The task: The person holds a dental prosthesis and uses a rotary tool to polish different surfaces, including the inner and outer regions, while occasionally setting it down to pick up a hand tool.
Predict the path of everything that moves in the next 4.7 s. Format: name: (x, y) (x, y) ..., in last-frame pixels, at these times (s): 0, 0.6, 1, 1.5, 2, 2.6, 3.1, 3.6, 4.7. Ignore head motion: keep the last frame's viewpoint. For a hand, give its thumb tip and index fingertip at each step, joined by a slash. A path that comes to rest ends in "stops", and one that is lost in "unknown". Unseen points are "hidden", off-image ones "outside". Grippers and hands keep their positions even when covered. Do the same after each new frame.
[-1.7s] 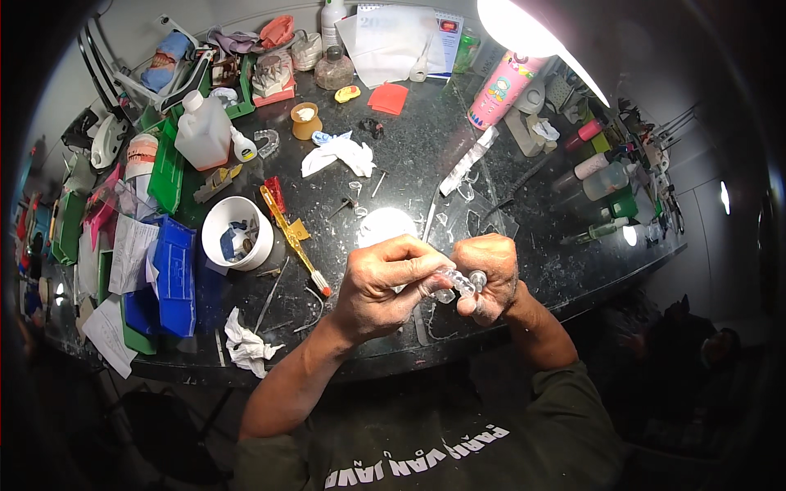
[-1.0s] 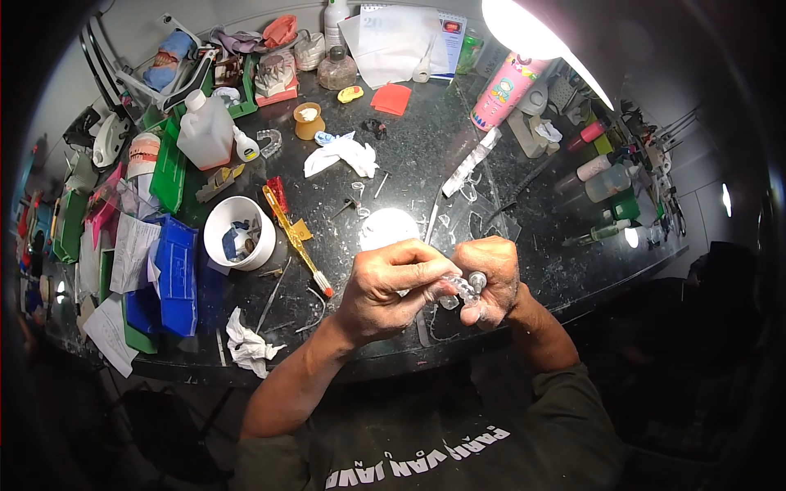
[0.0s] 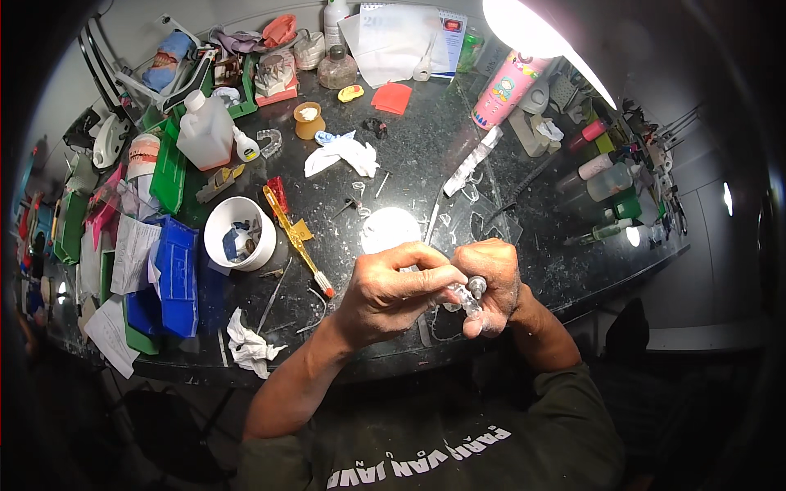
clear plastic dental prosthesis: (463, 297) (461, 297) (463, 296) (443, 258) (440, 256) (432, 253) (449, 303) (451, 313) (458, 306)
rotary polishing handpiece: (476, 286) (477, 288) (481, 291) (508, 271) (498, 252) (476, 213) (472, 256) (469, 269) (475, 267)
left hand: (447, 291)/(464, 279) (444, 292)/(463, 281) (446, 292)/(463, 277) (439, 259)/(440, 241) (433, 256)/(432, 241) (414, 248)/(415, 232) (434, 290)/(443, 276) (435, 304)/(443, 284) (446, 288)/(453, 279)
right hand: (458, 338)/(468, 284) (458, 336)/(469, 286) (459, 331)/(471, 287) (461, 252)/(469, 252) (463, 240)/(467, 242) (459, 218)/(461, 226) (438, 301)/(461, 261) (439, 317)/(463, 273) (446, 300)/(467, 268)

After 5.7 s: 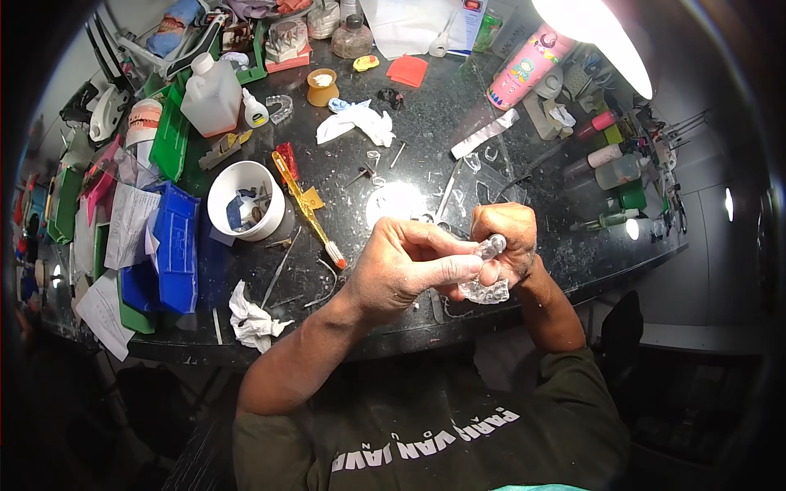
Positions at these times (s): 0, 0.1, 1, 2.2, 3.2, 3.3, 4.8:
clear plastic dental prosthesis: (484, 282) (483, 282) (499, 251) (454, 187) (436, 208) (466, 208) (497, 226)
rotary polishing handpiece: (496, 244) (496, 244) (522, 218) (518, 212) (476, 205) (495, 214) (525, 212)
left hand: (469, 269)/(476, 258) (471, 269)/(478, 257) (478, 233)/(486, 213) (433, 191)/(424, 178) (425, 198)/(417, 165) (440, 207)/(433, 177) (481, 217)/(484, 209)
right hand: (474, 289)/(488, 244) (474, 290)/(487, 245) (516, 270)/(509, 220) (504, 201)/(502, 203) (485, 234)/(477, 218) (507, 246)/(484, 220) (533, 242)/(475, 212)

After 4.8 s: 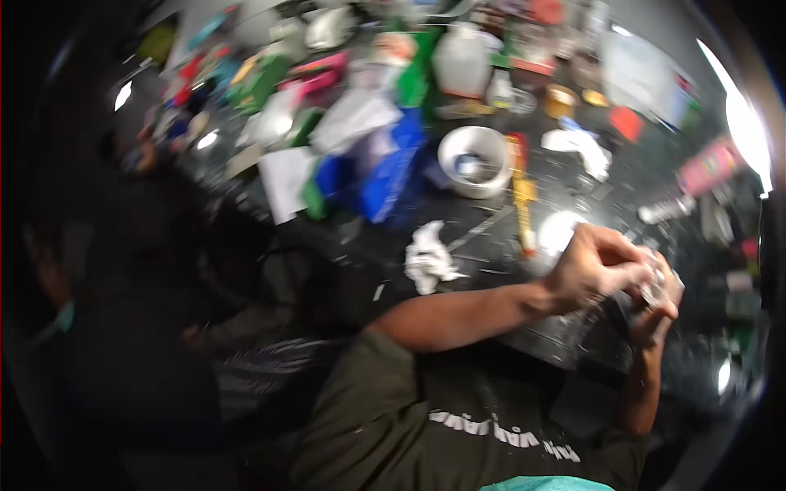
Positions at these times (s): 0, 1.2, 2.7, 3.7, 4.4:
clear plastic dental prosthesis: (651, 285) (641, 297) (643, 301) stops
rotary polishing handpiece: (673, 285) (646, 282) (646, 292) stops
left hand: (643, 271)/(647, 267) (623, 287)/(632, 265) stops
right hand: (672, 309)/(636, 268) (650, 318)/(634, 288) (654, 322)/(623, 278) (644, 328)/(633, 292) (647, 323)/(628, 296)

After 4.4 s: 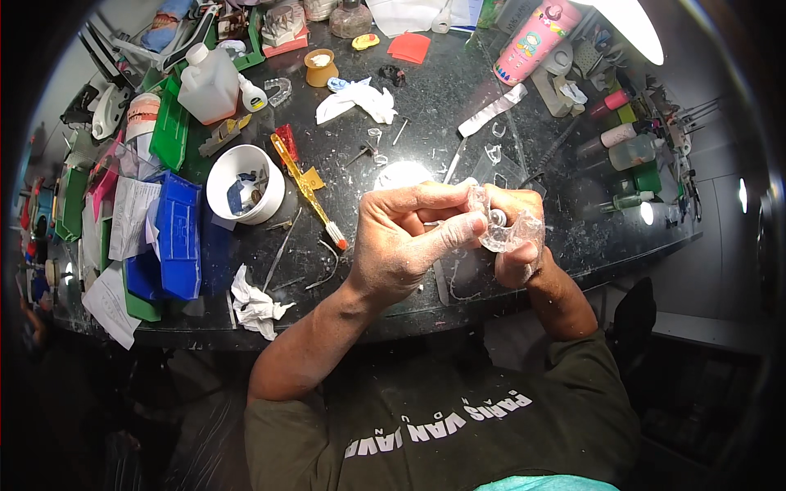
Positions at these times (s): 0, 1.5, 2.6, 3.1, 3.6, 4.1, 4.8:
clear plastic dental prosthesis: (501, 232) (491, 231) (490, 230) (491, 217) (492, 223) (492, 226) (488, 220)
left hand: (467, 228)/(474, 195) (474, 240)/(482, 179) (473, 241)/(481, 180) (471, 228)/(473, 182) (467, 236)/(477, 193) (470, 241)/(481, 204) (465, 236)/(472, 208)
right hand: (515, 250)/(484, 224) (506, 276)/(469, 217) (507, 277)/(474, 222) (521, 296)/(476, 211) (514, 284)/(474, 209) (507, 288)/(473, 218) (509, 289)/(475, 220)

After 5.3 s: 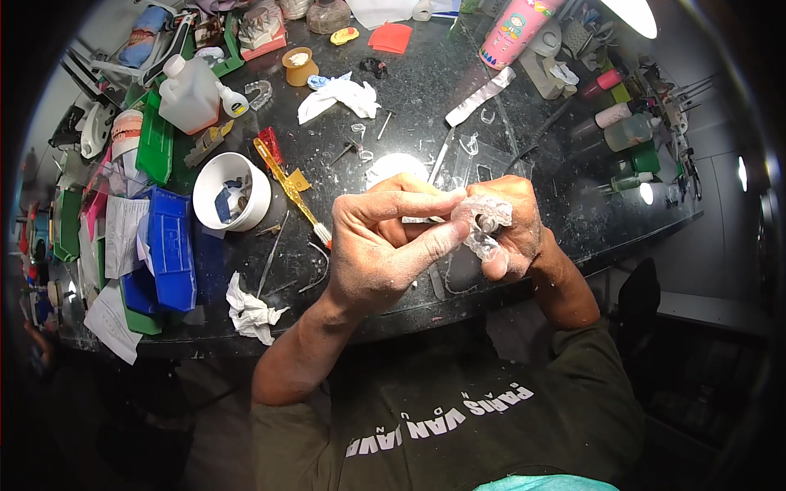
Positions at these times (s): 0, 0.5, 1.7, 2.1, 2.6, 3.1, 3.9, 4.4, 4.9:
clear plastic dental prosthesis: (476, 221) (475, 217) (476, 213) (476, 210) (477, 213) (469, 206) (462, 195) (478, 216) (477, 214)
left hand: (454, 234)/(461, 204) (454, 230)/(457, 202) (460, 234)/(461, 192) (461, 232)/(458, 189) (462, 236)/(461, 192) (454, 233)/(451, 181) (454, 221)/(453, 176) (459, 234)/(461, 198) (458, 232)/(458, 201)
right hand: (479, 288)/(472, 223) (478, 265)/(466, 223) (466, 262)/(482, 223) (464, 250)/(491, 224) (464, 271)/(484, 223) (465, 256)/(489, 226) (456, 249)/(486, 217) (469, 281)/(481, 222) (466, 272)/(480, 229)

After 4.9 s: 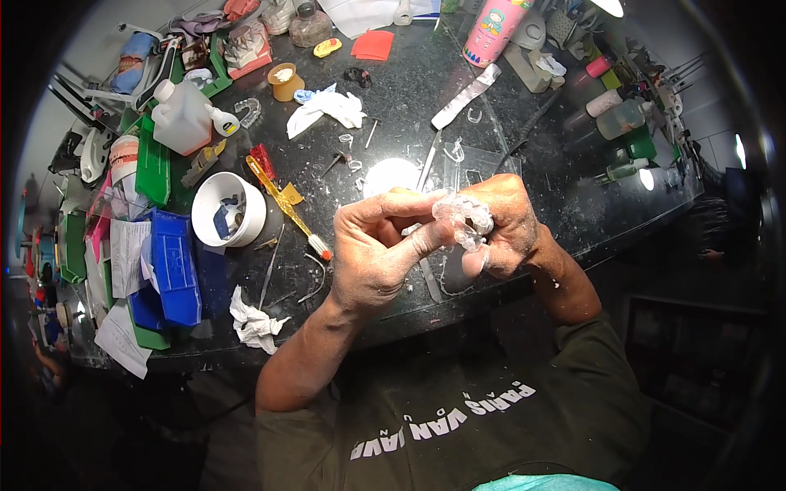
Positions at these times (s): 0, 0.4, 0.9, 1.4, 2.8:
rotary polishing handpiece: (480, 223) (486, 217) (471, 203) (471, 209) (481, 213)
left hand: (444, 236)/(441, 205) (438, 223)/(440, 189) (431, 220)/(442, 205) (436, 222)/(445, 209) (433, 220)/(438, 195)
right hand: (455, 275)/(469, 231) (453, 274)/(473, 222) (439, 268)/(455, 203) (442, 262)/(452, 208) (456, 273)/(469, 212)

